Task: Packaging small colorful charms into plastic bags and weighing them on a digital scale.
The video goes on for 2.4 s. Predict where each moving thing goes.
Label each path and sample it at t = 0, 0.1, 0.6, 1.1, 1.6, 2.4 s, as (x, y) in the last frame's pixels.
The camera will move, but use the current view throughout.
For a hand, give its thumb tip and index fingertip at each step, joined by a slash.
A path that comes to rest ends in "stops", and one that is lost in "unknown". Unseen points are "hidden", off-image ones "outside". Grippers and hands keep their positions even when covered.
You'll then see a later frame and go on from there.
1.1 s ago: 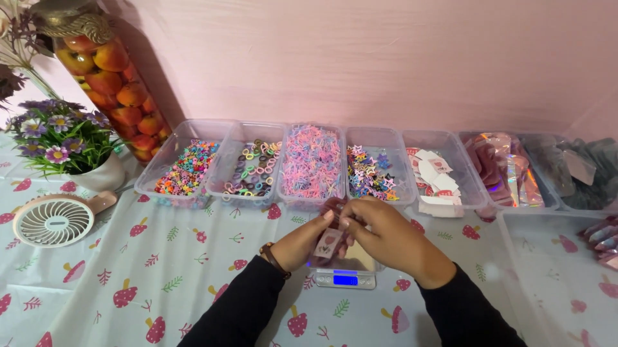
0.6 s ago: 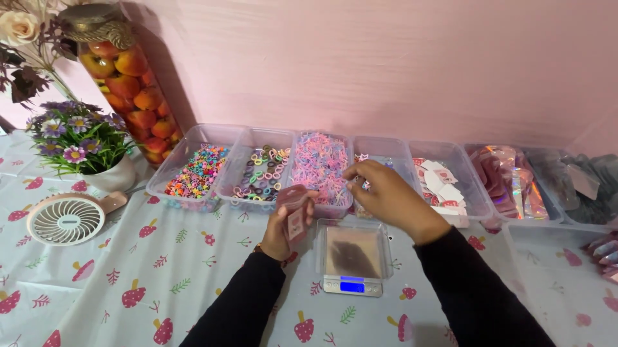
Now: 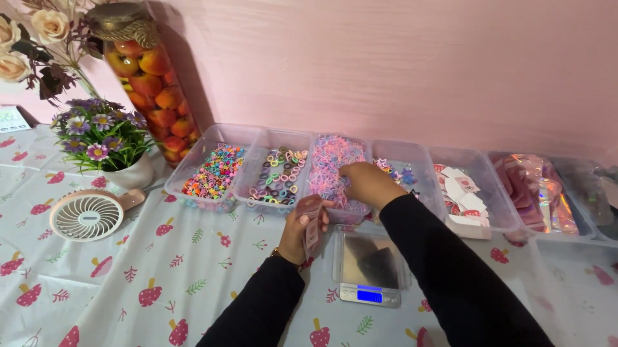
bunch of pastel pink and purple rubber bands: hidden hidden hidden (353, 176) (358, 176) (386, 242)
right hand: (347, 191)/(341, 175) (348, 185)/(343, 175) (345, 201)/(340, 185) (353, 181)/(350, 171) (356, 177)/(354, 171) (390, 242)/(379, 240)

